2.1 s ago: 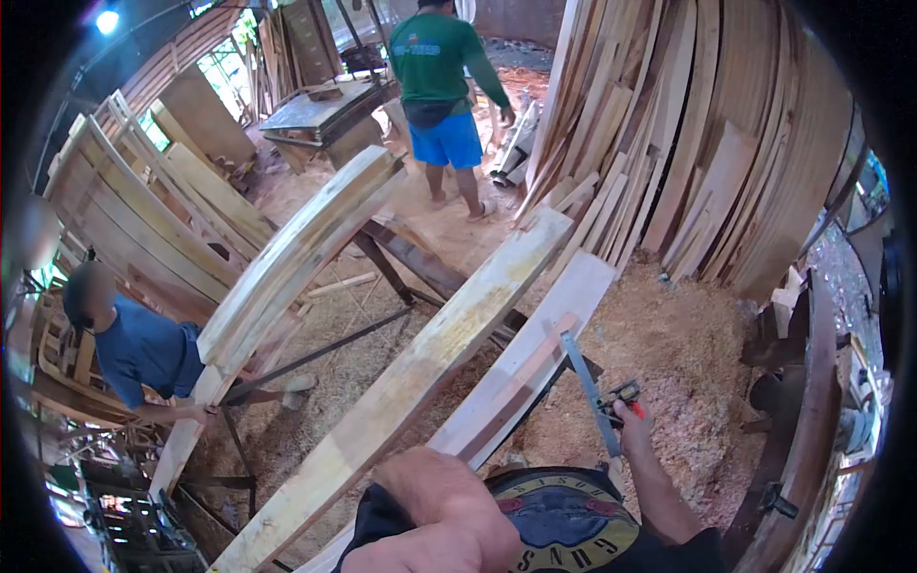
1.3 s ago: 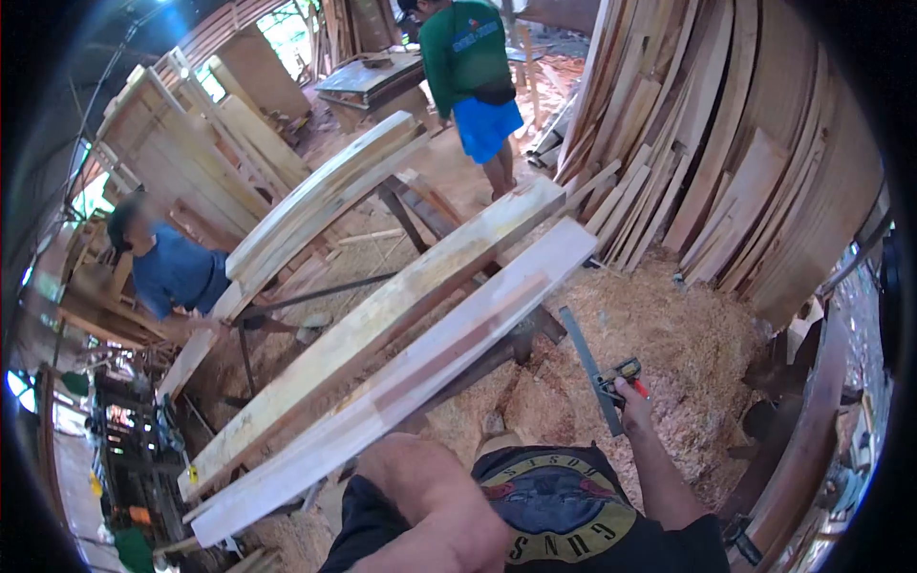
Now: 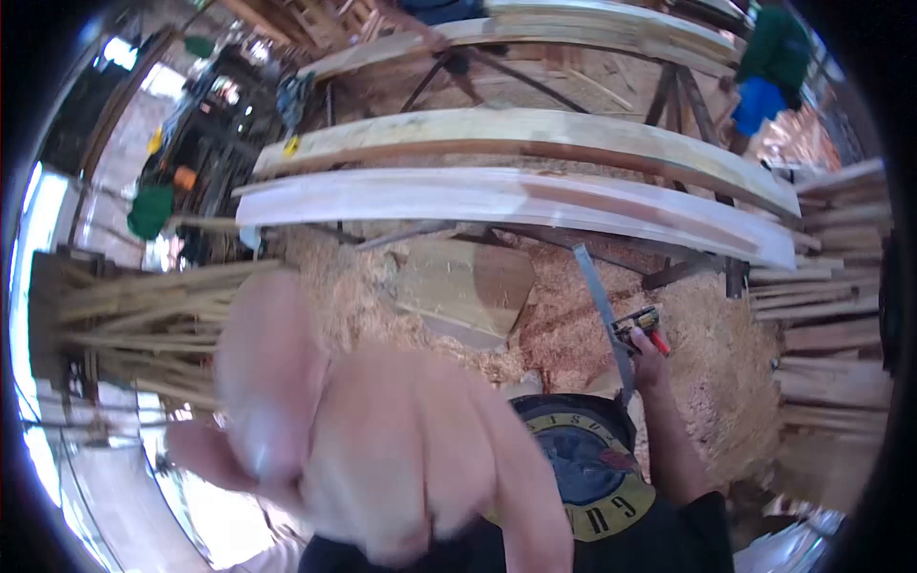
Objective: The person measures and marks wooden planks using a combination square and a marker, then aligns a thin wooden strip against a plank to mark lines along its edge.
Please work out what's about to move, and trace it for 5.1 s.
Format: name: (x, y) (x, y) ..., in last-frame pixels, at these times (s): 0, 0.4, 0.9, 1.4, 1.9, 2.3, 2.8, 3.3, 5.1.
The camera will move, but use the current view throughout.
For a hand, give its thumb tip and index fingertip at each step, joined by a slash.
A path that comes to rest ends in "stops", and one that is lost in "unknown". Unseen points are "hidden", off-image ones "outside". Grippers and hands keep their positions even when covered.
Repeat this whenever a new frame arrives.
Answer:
metal combination square: (613, 324) (617, 332) (608, 353) (531, 362) (401, 386) (436, 375) (630, 309) (712, 300) (732, 156)
red marker pencil: (659, 342) (660, 336) (645, 342) (566, 349) (424, 376) (462, 376) (662, 320) (740, 325) (766, 186)
thin wooden strip: (487, 182) (487, 182) (487, 182) (487, 182) (487, 182) (487, 182) (487, 182) (487, 182) (543, 123)
left hand: (181, 428)/(269, 469) (486, 364)/(478, 366) (471, 454)/(466, 465) (450, 449)/(450, 451) (388, 474)/(391, 477) (414, 473)/(412, 472) (484, 372)/(478, 372) (560, 218)/(557, 206) (570, 144)/(555, 140)
right hand: (634, 332)/(633, 328) (638, 335)/(639, 324) (625, 347)/(626, 335) (542, 355)/(541, 341) (411, 361)/(408, 360) (445, 373)/(457, 363) (649, 312)/(657, 307) (728, 312)/(730, 306) (737, 171)/(741, 162)

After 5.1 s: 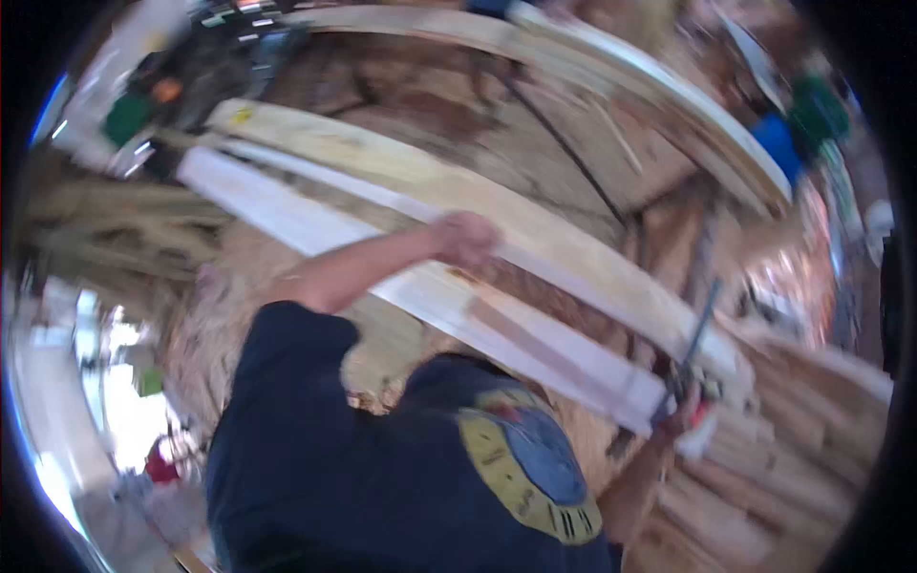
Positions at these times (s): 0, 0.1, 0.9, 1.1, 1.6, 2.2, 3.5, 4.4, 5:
metal combination square: (688, 358) (692, 367) (604, 381) (590, 363) (516, 333) (530, 353) (522, 361) stops
red marker pencil: (698, 415) (697, 423) (625, 436) (622, 416) (619, 417) (573, 420) (498, 409) stops
thin wooden strip: (466, 232) (493, 256) (504, 273) stops
left hand: (493, 262)/(481, 246) (491, 267)/(486, 253) (544, 355)/(548, 349) (584, 376)/(597, 368) (538, 370)/(524, 359) (531, 356)/(527, 340) (491, 379)/(523, 367) stops
right hand: (680, 378)/(693, 371) (691, 392)/(702, 387) (621, 407)/(625, 401) (610, 389)/(612, 381) (608, 403)/(606, 402) (566, 406)/(568, 404) (496, 398)/(496, 394) stops

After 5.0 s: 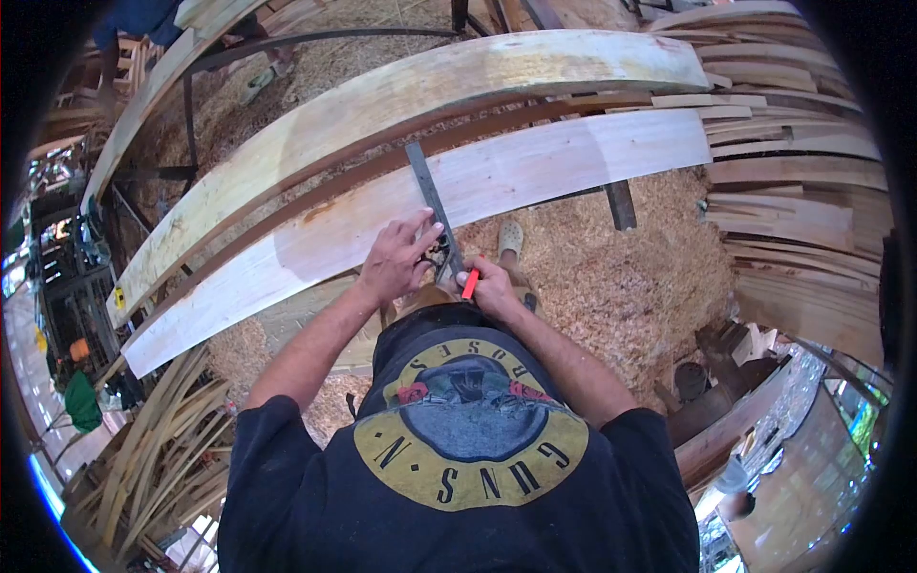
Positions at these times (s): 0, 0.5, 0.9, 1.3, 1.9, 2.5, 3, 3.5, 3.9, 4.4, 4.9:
metal combination square: (440, 223) (439, 225) (438, 222) (439, 222) (439, 222) (440, 223) (440, 224) (450, 224) (458, 222) stops
red marker pencil: (470, 282) (511, 261) (487, 195) (457, 186) (498, 263) (459, 209) (533, 267) (530, 264) (534, 257) (535, 252) (534, 248)
left hand: (424, 267)/(440, 227) (423, 266)/(439, 230) (422, 266)/(440, 228) (422, 266)/(439, 227) (423, 267)/(439, 228) (423, 265)/(439, 228) (425, 267)/(436, 233) (433, 264)/(443, 232) (441, 263)/(451, 229) stops
right hand: (456, 275)/(456, 272) (494, 257)/(491, 258) (469, 188)/(461, 181) (444, 180)/(436, 164) (478, 256)/(470, 242) (447, 208)/(442, 192) (519, 263)/(515, 257) (514, 257)/(511, 247) (519, 250)/(516, 242) (522, 245)/(518, 238) (519, 239)/(515, 233)

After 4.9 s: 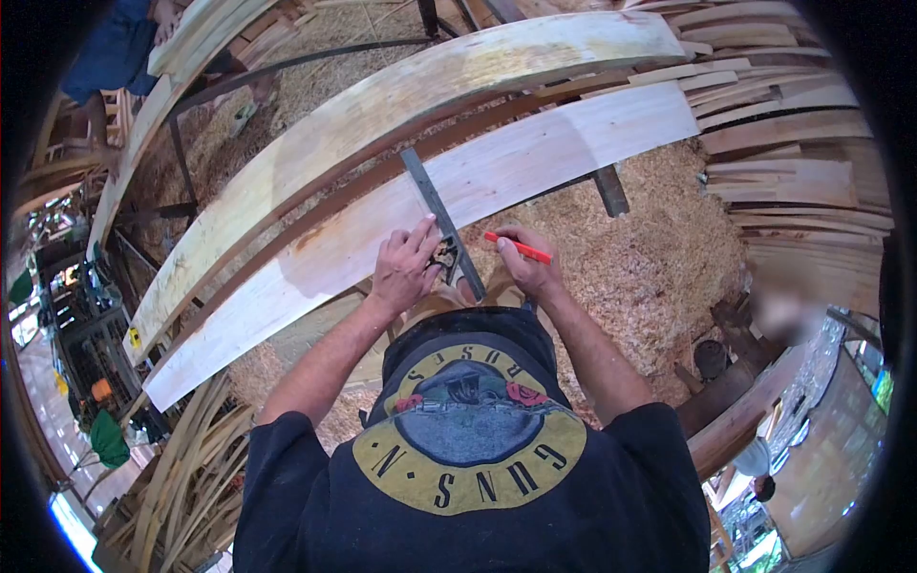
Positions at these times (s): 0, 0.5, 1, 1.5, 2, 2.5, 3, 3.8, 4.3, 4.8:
metal combination square: (444, 228) (445, 226) (443, 226) (444, 226) (445, 226) (446, 228) (381, 244) (424, 302) (447, 269) (448, 268)
red marker pencil: (520, 248) (496, 218) (454, 188) (504, 258) (452, 188) (557, 275) (546, 197) (559, 217) (589, 258) (562, 280)
pale whitish wooden plank: (384, 221) (384, 221) (384, 221) (384, 221) (384, 221) (384, 221) (390, 215) (422, 228) (408, 230) (408, 230)
left hand: (436, 271)/(440, 235) (434, 270)/(443, 232) (432, 268)/(443, 231) (433, 271)/(443, 232) (434, 270)/(444, 232) (433, 268)/(443, 237) (379, 268)/(383, 249) (434, 307)/(436, 291) (455, 272)/(453, 264) (459, 270)/(454, 263)
right hand: (504, 241)/(500, 235) (482, 215)/(479, 201) (440, 188)/(438, 169) (485, 253)/(480, 239) (439, 187)/(436, 169) (541, 274)/(533, 266) (523, 191)/(524, 206) (536, 203)/(536, 221) (571, 249)/(560, 246) (567, 264)/(553, 260)

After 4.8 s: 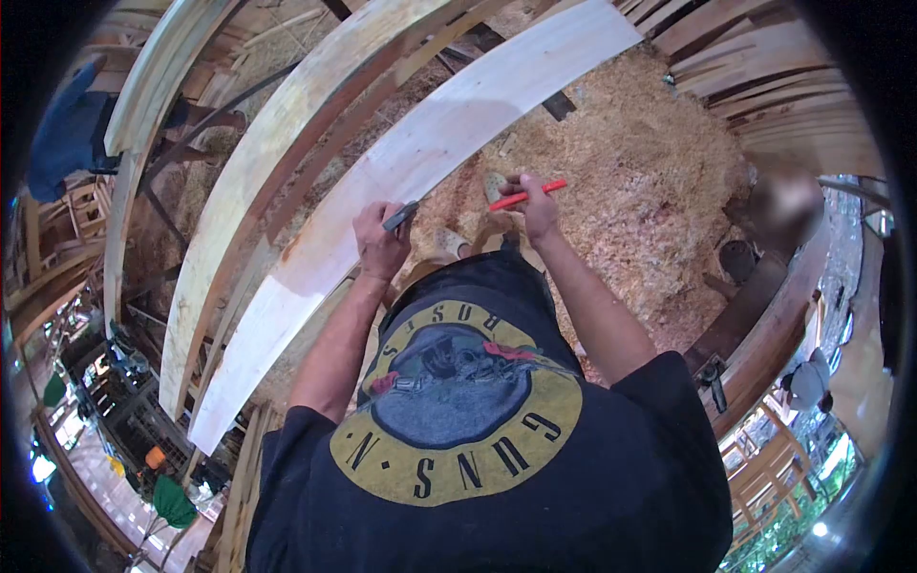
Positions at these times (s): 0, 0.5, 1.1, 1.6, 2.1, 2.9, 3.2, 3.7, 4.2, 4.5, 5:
metal combination square: (400, 216) (400, 216) (401, 217) (400, 217) (401, 217) (402, 217) (402, 217) (403, 217) (403, 207) (366, 187) (507, 98)
red marker pencil: (526, 195) (492, 212) (471, 215) (452, 217) (460, 216) (455, 211) (468, 217) (450, 211) (457, 185) (423, 183) (518, 72)
left hand: (411, 214)/(404, 209) (412, 215)/(405, 209) (413, 215)/(405, 208) (413, 214)/(404, 208) (412, 215)/(404, 207) (411, 216)/(404, 207) (411, 215)/(404, 207) (412, 215)/(405, 207) (404, 217)/(397, 213) (377, 199)/(388, 207) (108, 494)/(153, 498)
right hand: (524, 177)/(510, 178) (480, 204)/(476, 206) (460, 217)/(459, 207) (437, 218)/(434, 204) (446, 218)/(440, 207) (441, 215)/(435, 207) (452, 223)/(443, 209) (436, 215)/(429, 204) (448, 191)/(440, 182) (430, 193)/(422, 172) (538, 75)/(523, 69)

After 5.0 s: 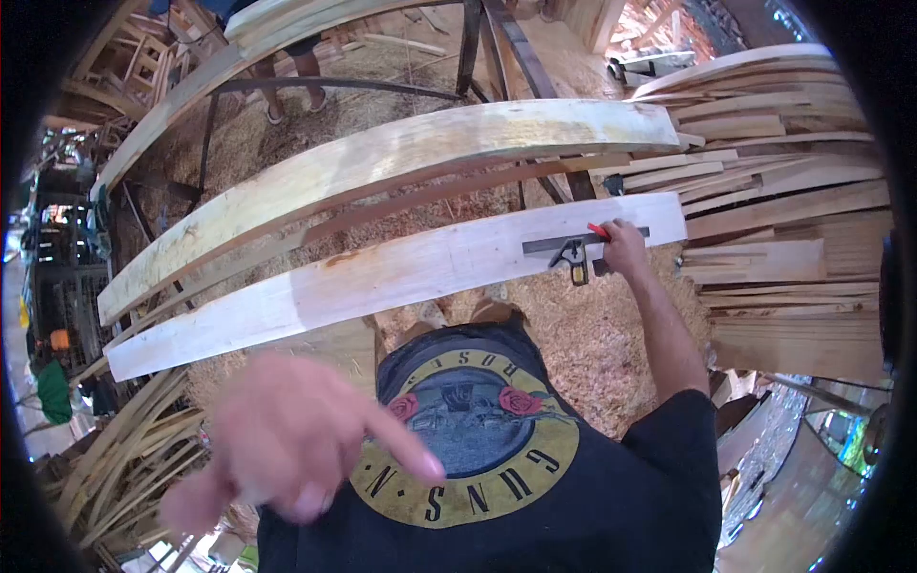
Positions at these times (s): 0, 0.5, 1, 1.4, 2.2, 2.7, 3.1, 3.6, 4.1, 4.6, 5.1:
metal combination square: (579, 245) (589, 228) (588, 233) (586, 234) (588, 234) (577, 209) (526, 126) (514, 127) stops
red marker pencil: (598, 231) (607, 215) (606, 221) (625, 220) (595, 226) (598, 208) (527, 115) (569, 171) (596, 203) (587, 219) (591, 224)
thin wooden strip: (358, 215) (358, 215) (358, 215) (358, 215) (354, 223) (383, 225) (355, 242) (346, 244) (347, 267) (377, 290) (409, 282)
right hand: (610, 241)/(602, 230) (609, 229)/(611, 213) (611, 228)/(611, 215) (625, 224)/(623, 205) (602, 230)/(596, 218) (599, 216)/(602, 200) (540, 126)/(536, 113) (562, 187)/(564, 178) (586, 212)/(591, 207) (579, 231)/(588, 230) (582, 232)/(591, 227)

